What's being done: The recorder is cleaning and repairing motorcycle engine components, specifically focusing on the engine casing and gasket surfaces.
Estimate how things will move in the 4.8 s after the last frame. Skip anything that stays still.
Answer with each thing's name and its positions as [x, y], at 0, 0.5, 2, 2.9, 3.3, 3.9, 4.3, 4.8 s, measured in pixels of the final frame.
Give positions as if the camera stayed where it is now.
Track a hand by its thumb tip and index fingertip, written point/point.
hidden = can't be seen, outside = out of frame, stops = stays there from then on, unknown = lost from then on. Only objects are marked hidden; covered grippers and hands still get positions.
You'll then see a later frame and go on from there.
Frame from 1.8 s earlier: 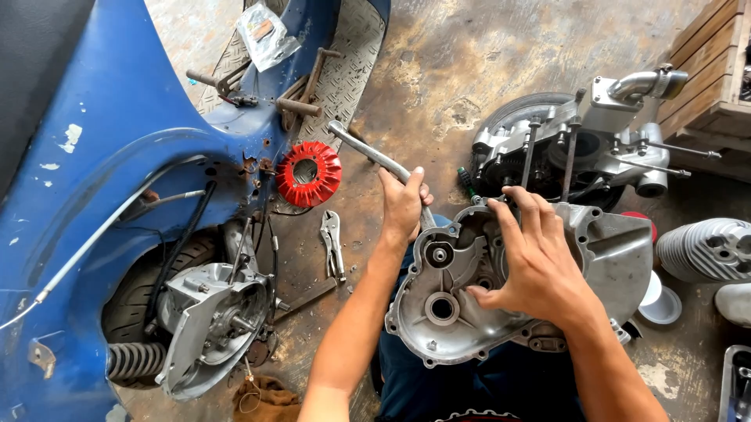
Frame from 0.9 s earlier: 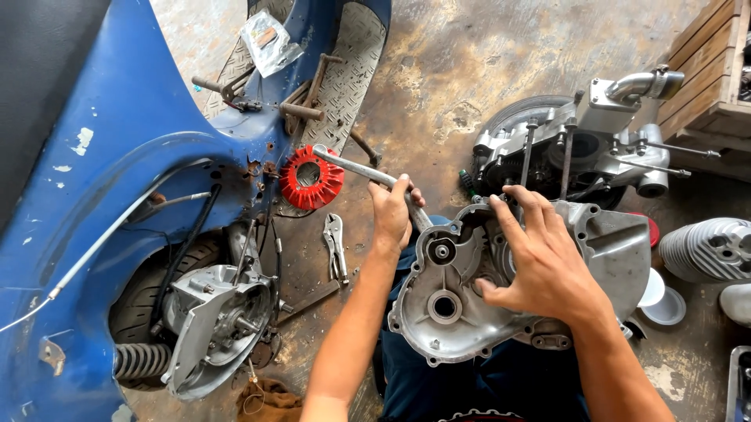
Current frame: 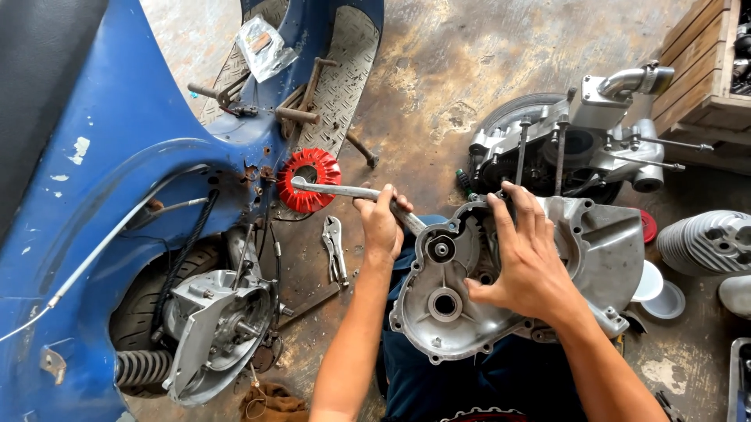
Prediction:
silver engine casing half with kick-start lever: [502, 274] [502, 275] [501, 276] [502, 274] [501, 278] [524, 276] [512, 234] [495, 226]
left hand: [389, 186]/[367, 183] [385, 185]/[367, 184] [400, 173]/[384, 170] [446, 178]/[454, 188] [459, 233]/[440, 192] [446, 242]/[440, 188] [463, 250]/[376, 190] [468, 250]/[368, 189]
right hand: [470, 286]/[492, 194] [470, 286]/[491, 196] [461, 295]/[484, 200] [465, 273]/[487, 200] [524, 257]/[543, 219] [616, 289]/[656, 254] [582, 173]/[603, 135] [550, 153]/[562, 118]

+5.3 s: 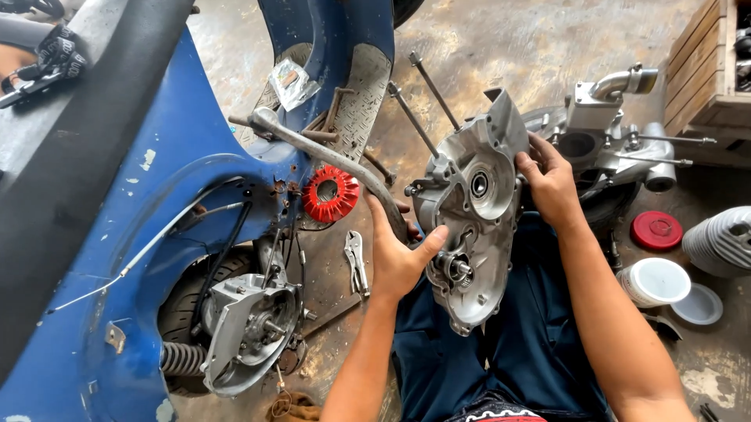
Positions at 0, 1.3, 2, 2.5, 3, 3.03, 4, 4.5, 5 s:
silver engine casing half with kick-start lever: [474, 217] [472, 202] [477, 209] [480, 200] [451, 172] [449, 172] [439, 179] [438, 188] [440, 188]
left hand: [441, 231]/[367, 191] [422, 221]/[374, 183] [415, 222]/[375, 186] [452, 204]/[394, 170] [440, 204]/[361, 168] [439, 204]/[360, 169] [394, 188]/[380, 155] [367, 187]/[391, 173] [367, 190]/[369, 164]
right hand: [519, 154]/[523, 130] [530, 158]/[542, 140] [531, 170]/[565, 141] [529, 150]/[529, 166] [484, 126]/[472, 142] [484, 132]/[471, 147] [450, 168]/[456, 158] [453, 170]/[459, 159] [454, 168]/[468, 153]

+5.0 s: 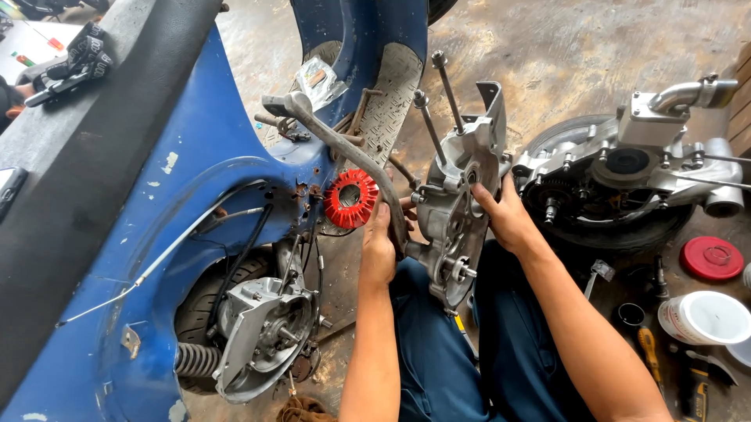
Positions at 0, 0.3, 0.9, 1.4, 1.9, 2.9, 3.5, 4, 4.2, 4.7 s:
silver engine casing half with kick-start lever: [462, 202] [463, 203] [456, 204] [446, 199] [420, 200] [422, 189] [448, 187] [449, 190] [449, 193] [441, 194]
yellow and grey utility knife: [462, 328] [462, 328] [462, 328] [462, 328] [464, 351] [533, 233] [558, 346] [547, 351] [511, 347] [513, 326]
left hand: [383, 203]/[387, 175] [391, 207]/[402, 180] [410, 210]/[418, 208] [440, 218]/[423, 198] [426, 199]/[405, 190] [389, 169]/[396, 189] [391, 216]/[416, 208] [386, 251]/[415, 221] [378, 251]/[410, 223] [390, 236]/[410, 209]
right hand: [479, 180]/[496, 162] [484, 177]/[496, 161] [474, 187]/[485, 164] [462, 183]/[465, 168] [451, 321]/[454, 318] [568, 212]/[568, 199] [548, 333]/[556, 286] [512, 324]/[522, 302] [477, 322]/[492, 304] [481, 304]/[497, 286]

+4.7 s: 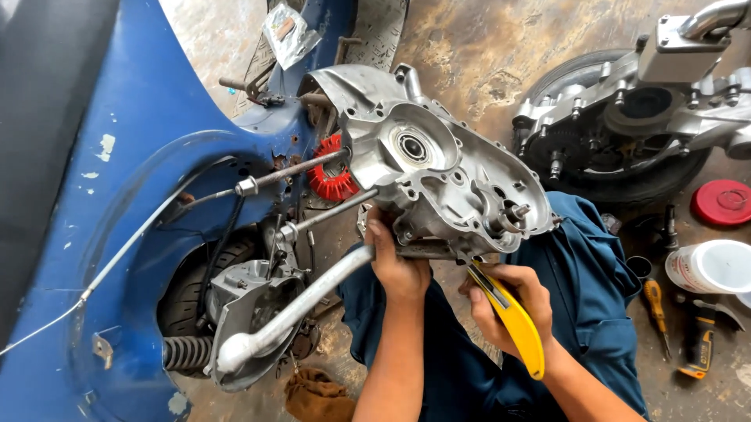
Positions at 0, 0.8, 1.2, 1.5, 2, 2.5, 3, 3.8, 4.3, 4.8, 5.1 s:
yellow and grey utility knife: [510, 319] [491, 322] [490, 324] [493, 323] [495, 319] [497, 320] [493, 321] [498, 321] [511, 321] [503, 323] [513, 311]
left hand: [371, 223]/[393, 189] [389, 232]/[402, 211] [390, 236]/[403, 216] [391, 237]/[400, 214] [391, 238]/[400, 212] [393, 238]/[403, 213] [391, 237]/[400, 211] [394, 237]/[402, 211] [391, 234]/[400, 210] [393, 233]/[403, 215] [391, 234]/[398, 210]
right hand: [475, 290]/[493, 272] [464, 286]/[481, 279] [461, 288]/[478, 281] [461, 287]/[477, 280] [465, 288]/[479, 280] [466, 288]/[476, 275] [464, 289]/[470, 271] [466, 288]/[481, 277] [475, 291]/[482, 274] [469, 301]/[484, 286] [469, 293]/[490, 277]

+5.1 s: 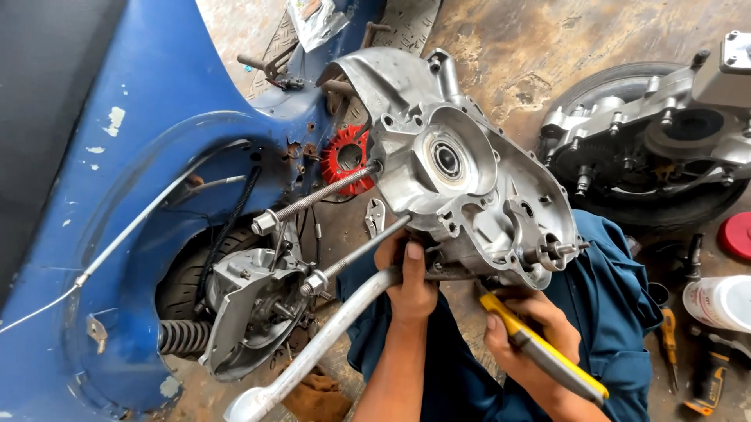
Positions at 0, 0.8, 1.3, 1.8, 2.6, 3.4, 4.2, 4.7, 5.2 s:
yellow and grey utility knife: [541, 347] [530, 345] [528, 340] [530, 346] [542, 356] [528, 339] stops
right hand: [489, 317]/[513, 303] [483, 307]/[507, 308] [480, 305]/[505, 305] [483, 307]/[507, 305] [500, 321]/[515, 310] [484, 303]/[503, 289] [486, 308]/[502, 292] [482, 309]/[495, 294] [481, 312]/[500, 305]

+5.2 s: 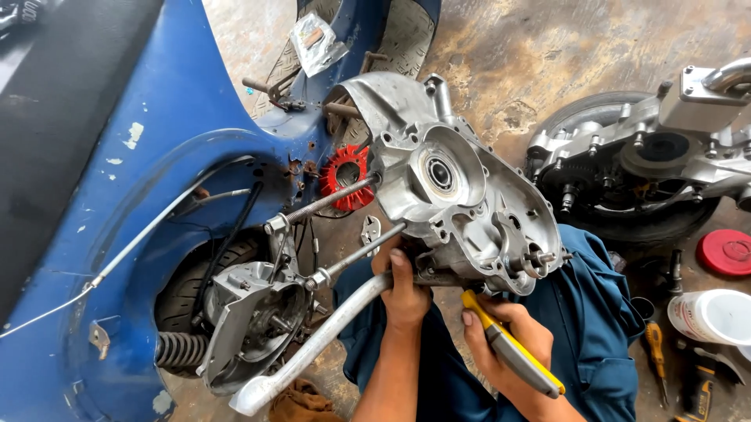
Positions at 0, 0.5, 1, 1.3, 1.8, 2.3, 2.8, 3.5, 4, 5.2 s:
yellow and grey utility knife: [512, 343] [513, 343] [524, 351] [502, 359] [503, 353] [498, 352] [508, 349] [512, 345] [513, 352] [515, 346]
left hand: [395, 255]/[417, 228] [397, 255]/[417, 229] [403, 263]/[410, 237] [409, 263]/[412, 237] [411, 261]/[412, 234] [412, 261]/[416, 234] [414, 262]/[419, 236] [414, 261]/[418, 230] [414, 261]/[415, 234] [423, 262]/[420, 231]
right hand: [469, 317]/[486, 310] [470, 316]/[488, 310] [477, 324]/[490, 304] [466, 326]/[476, 309] [475, 319]/[483, 296] [473, 321]/[481, 296] [480, 329]/[482, 296] [476, 324]/[479, 294] [476, 325]/[487, 296] [481, 313]/[483, 308]

